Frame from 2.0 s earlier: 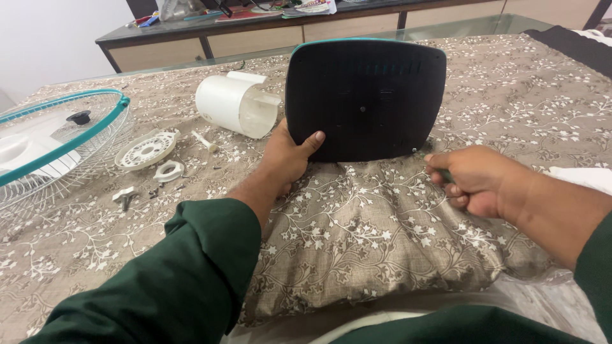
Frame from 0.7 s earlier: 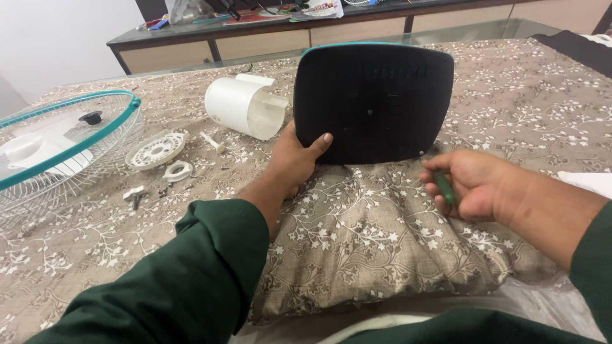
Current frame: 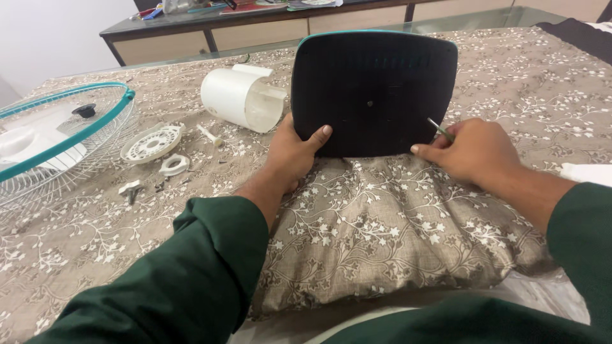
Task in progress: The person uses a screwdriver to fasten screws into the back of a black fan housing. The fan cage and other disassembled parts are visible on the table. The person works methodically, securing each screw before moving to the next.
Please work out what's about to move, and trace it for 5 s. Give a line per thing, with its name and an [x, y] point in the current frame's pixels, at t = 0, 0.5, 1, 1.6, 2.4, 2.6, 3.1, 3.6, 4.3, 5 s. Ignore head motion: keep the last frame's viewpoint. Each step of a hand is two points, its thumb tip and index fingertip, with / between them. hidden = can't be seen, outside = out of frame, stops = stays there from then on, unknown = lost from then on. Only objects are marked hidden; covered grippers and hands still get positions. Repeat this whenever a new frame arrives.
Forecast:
green-handled screwdriver: [445, 134] [437, 133] [427, 142] [440, 135] [432, 140] [433, 144] [433, 144] [432, 143] [430, 146] [437, 146]
right hand: [418, 152]/[439, 160] [418, 150]/[432, 154] [420, 151]/[429, 145] [419, 153]/[434, 158] [420, 152]/[431, 150] [424, 154]/[432, 147] [418, 148]/[433, 147] [426, 149]/[433, 143] [424, 151]/[432, 143] [428, 153]/[439, 143]

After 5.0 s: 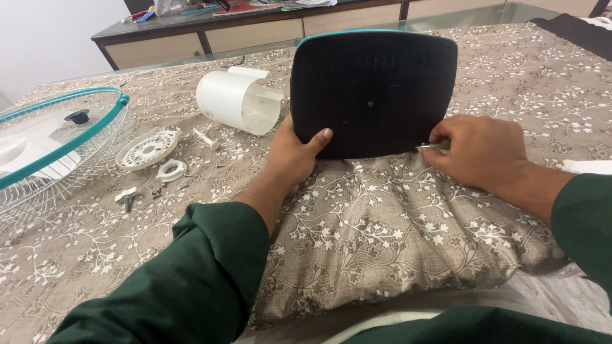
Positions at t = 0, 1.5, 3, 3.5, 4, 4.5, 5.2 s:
green-handled screwdriver: [438, 146] [431, 151] [437, 147] [435, 152] [430, 155] [429, 161] [442, 76]
left hand: [330, 131]/[312, 116] [334, 49]/[320, 39] [322, 74]/[304, 82] [323, 76]/[303, 78] [326, 73]/[310, 73] [329, 74]/[315, 70] [379, 23]/[373, 33]
right hand: [428, 153]/[439, 143] [428, 162]/[432, 146] [430, 152]/[449, 139] [434, 153]/[439, 144] [431, 163]/[430, 146] [428, 162]/[427, 152] [415, 73]/[428, 33]

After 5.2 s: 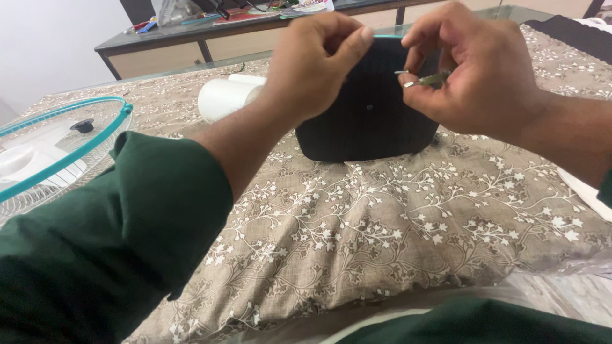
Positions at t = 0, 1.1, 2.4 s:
green-handled screwdriver: [430, 80] [488, 101] [497, 71]
left hand: [368, 31]/[364, 40] [216, 134]/[213, 131] [264, 132]/[251, 112]
right hand: [404, 78]/[415, 39] [464, 103]/[483, 62] [469, 75]/[462, 79]

